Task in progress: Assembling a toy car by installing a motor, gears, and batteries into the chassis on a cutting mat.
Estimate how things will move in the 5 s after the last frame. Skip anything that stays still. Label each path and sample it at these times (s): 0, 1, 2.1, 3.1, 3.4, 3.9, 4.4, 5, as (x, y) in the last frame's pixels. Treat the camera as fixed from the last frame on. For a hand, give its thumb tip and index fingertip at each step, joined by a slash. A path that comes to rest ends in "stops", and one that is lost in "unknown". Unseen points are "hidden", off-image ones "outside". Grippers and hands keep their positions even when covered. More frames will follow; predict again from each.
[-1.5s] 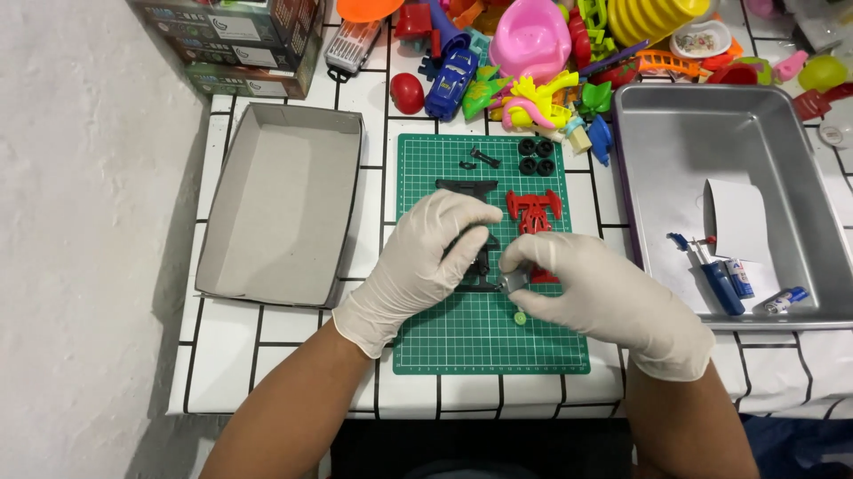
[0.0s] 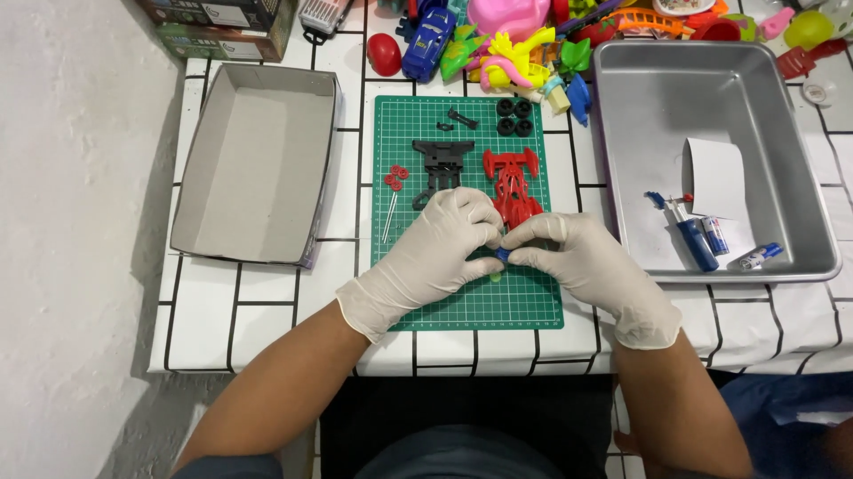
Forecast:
small silver motor with blue cap: (503, 254) (504, 259) (501, 263) (481, 173) (455, 153) (440, 164) (438, 165) (448, 181)
left hand: (506, 268)/(486, 250) (501, 271)/(489, 255) (495, 271)/(485, 261) (489, 187)/(489, 178) (450, 152)/(461, 162) (436, 170)/(445, 170) (435, 169)/(443, 168) (460, 185)/(448, 172)
right hand: (505, 262)/(501, 246) (513, 245)/(521, 283) (497, 254)/(511, 284) (548, 192)/(534, 175) (450, 168)/(459, 139) (450, 200)/(464, 151) (453, 205)/(464, 167) (467, 186)/(462, 178)

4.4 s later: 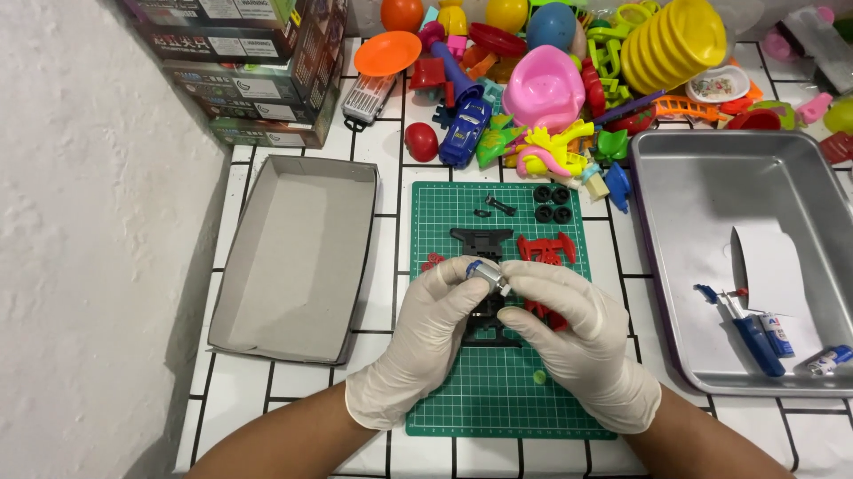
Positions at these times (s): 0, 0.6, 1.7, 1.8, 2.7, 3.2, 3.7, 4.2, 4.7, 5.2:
small silver motor with blue cap: (488, 275) (497, 288) (504, 292) (497, 298) (484, 306) (485, 307) (484, 308) (482, 309) stops
left hand: (486, 283)/(493, 278) (514, 303)/(500, 287) (478, 329)/(474, 263) (475, 331)/(474, 267) (468, 332)/(466, 293) (466, 331)/(462, 298) (464, 331)/(463, 298) (466, 333)/(461, 305) (471, 339)/(463, 296) (470, 337)/(465, 297)
right hand: (502, 315)/(517, 281) (514, 290)/(508, 279) (505, 315)/(500, 279) (501, 314)/(494, 286) (492, 314)/(486, 299) (492, 314)/(486, 302) (494, 316)/(492, 311) stops

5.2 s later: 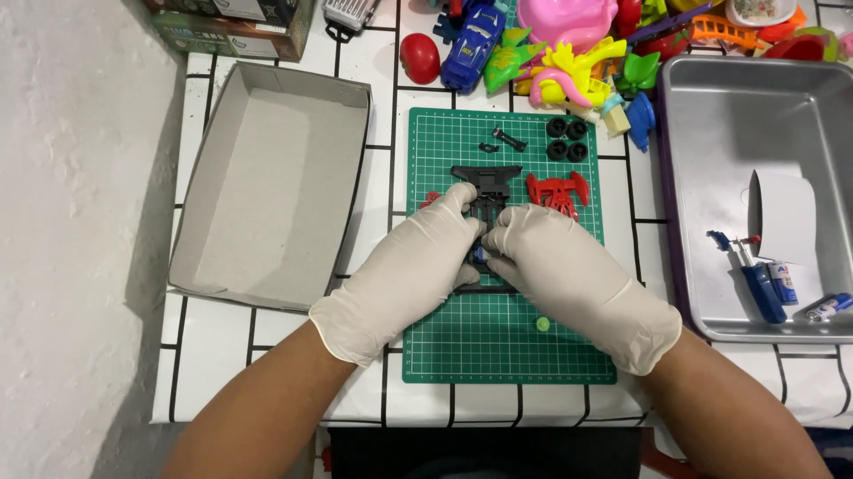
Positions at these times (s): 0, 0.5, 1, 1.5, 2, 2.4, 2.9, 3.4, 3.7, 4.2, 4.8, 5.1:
small silver motor with blue cap: (481, 254) (482, 255) (490, 252) (493, 251) (493, 251) (495, 252) (498, 252) (496, 252) (503, 250) stops
black toy car chassis: (486, 226) (488, 226) (493, 228) (496, 222) (499, 224) (500, 224) (496, 227) (499, 227) (504, 227) stops
left hand: (474, 284)/(470, 240) (475, 281)/(470, 246) (474, 281)/(482, 242) (477, 279)/(478, 243) (472, 269)/(477, 243) (480, 246)/(476, 251) (488, 245)/(476, 253) (494, 262)/(484, 249) (499, 263)/(485, 255) (488, 218)/(483, 210) (458, 179)/(451, 209) (454, 193)/(411, 250)
right hand: (497, 259)/(500, 262) (497, 257)/(501, 259) (516, 252)/(508, 249) (525, 241)/(512, 238) (637, 171)/(627, 156) (579, 203)/(568, 186) (519, 237)/(497, 202) (526, 245)/(499, 202) (534, 243)/(505, 201) (549, 230)/(519, 200) (600, 188)/(601, 237) (669, 200)/(668, 251)

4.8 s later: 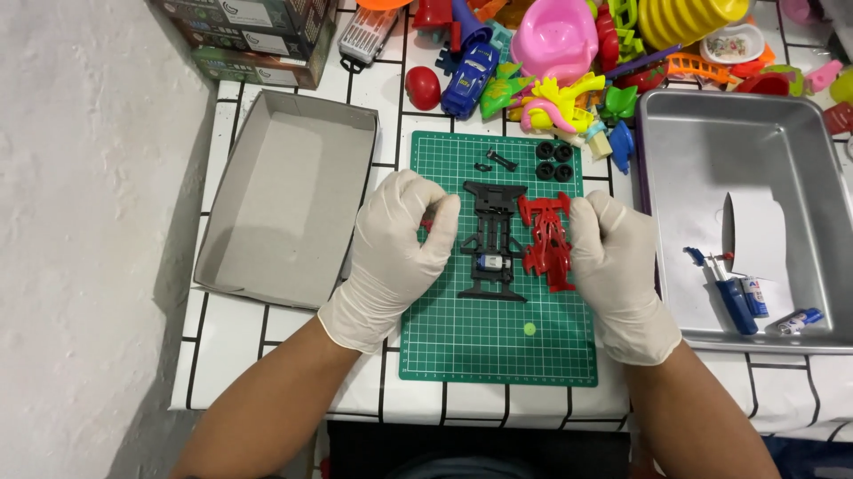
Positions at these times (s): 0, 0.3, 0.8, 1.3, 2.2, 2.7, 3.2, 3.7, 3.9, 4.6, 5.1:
left hand: (449, 194)/(442, 219) (444, 205)/(406, 253) (454, 207)/(435, 236) (491, 253)/(424, 140) (471, 259)/(479, 244) (459, 250)/(478, 247) (456, 250)/(471, 248) (441, 196)/(450, 182) (459, 205)/(465, 205) (476, 216)/(473, 218) (447, 188)/(446, 187)
right hand: (579, 205)/(579, 249) (634, 216)/(634, 260) (624, 194)/(614, 233) (565, 199)/(603, 138) (543, 273)/(556, 217) (537, 281)/(545, 227) (538, 282)/(550, 224) (563, 226)/(563, 229) (552, 222)/(543, 214) (519, 250)/(522, 247) (601, 183)/(581, 184)

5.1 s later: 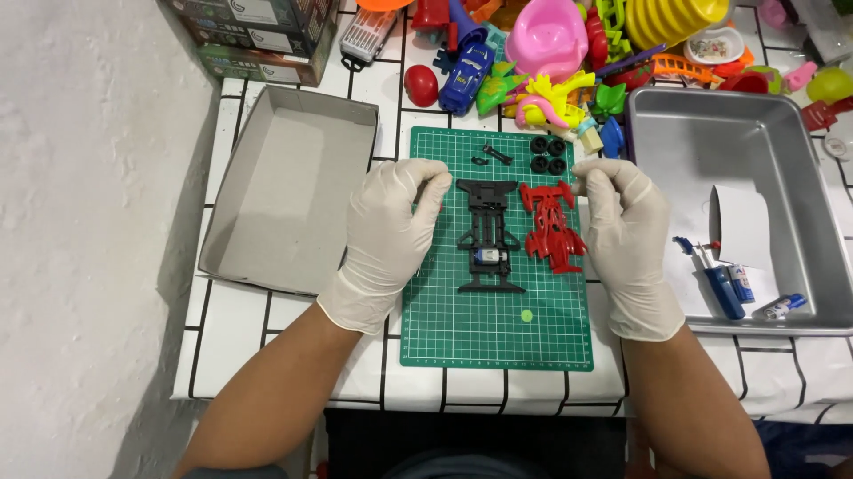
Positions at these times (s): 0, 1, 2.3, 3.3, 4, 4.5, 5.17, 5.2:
black toy wheel: (538, 164) (538, 164) (538, 164) (541, 164) (512, 193) (512, 192) (508, 208) (508, 208)
thin metal axle rod: hidden hidden hidden hidden hidden (484, 186) (494, 208) (494, 208)
left hand: (445, 174)/(444, 173) (420, 229)/(412, 235) (419, 227)/(410, 234) (424, 233)/(417, 239) (431, 227)/(419, 236) (466, 193)/(477, 187) (472, 200)/(491, 201) (472, 200)/(492, 201)
right hand: (591, 171)/(573, 171) (574, 180)/(569, 173) (576, 181)/(571, 172) (536, 168)/(548, 157) (504, 207)/(507, 173) (504, 205)/(507, 172) (502, 224)/(505, 175) (503, 223)/(506, 174)

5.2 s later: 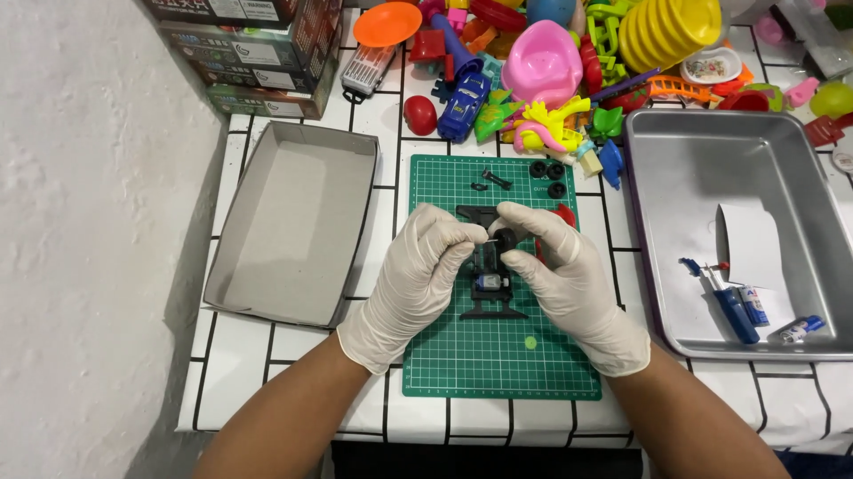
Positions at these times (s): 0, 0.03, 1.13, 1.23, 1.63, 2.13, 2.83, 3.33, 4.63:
black toy car chassis: (489, 262) (489, 262) (489, 262) (489, 262) (489, 262) (489, 262) (489, 262) (493, 264) (461, 263)
black toy wheel: (505, 239) (505, 239) (512, 238) (512, 238) (511, 240) (513, 249) (566, 212) (559, 197) (587, 187)
thin metal axle rod: (490, 241) (490, 241) (487, 241) (487, 241) (487, 245) (496, 253) (534, 225) (554, 235) (572, 225)
left hand: (468, 233)/(487, 233) (468, 234)/(488, 234) (478, 239)/(484, 237) (480, 238)/(482, 238) (477, 240)/(482, 243) (490, 250)/(491, 255) (484, 236)/(486, 216) (486, 240)/(504, 212) (430, 253)/(422, 212)
right hand: (501, 254)/(502, 206) (502, 253)/(503, 205) (508, 250)/(505, 212) (507, 250)/(504, 212) (508, 254)/(505, 215) (511, 264)/(509, 224) (546, 225)/(545, 193) (551, 208)/(555, 173) (580, 188)/(588, 169)

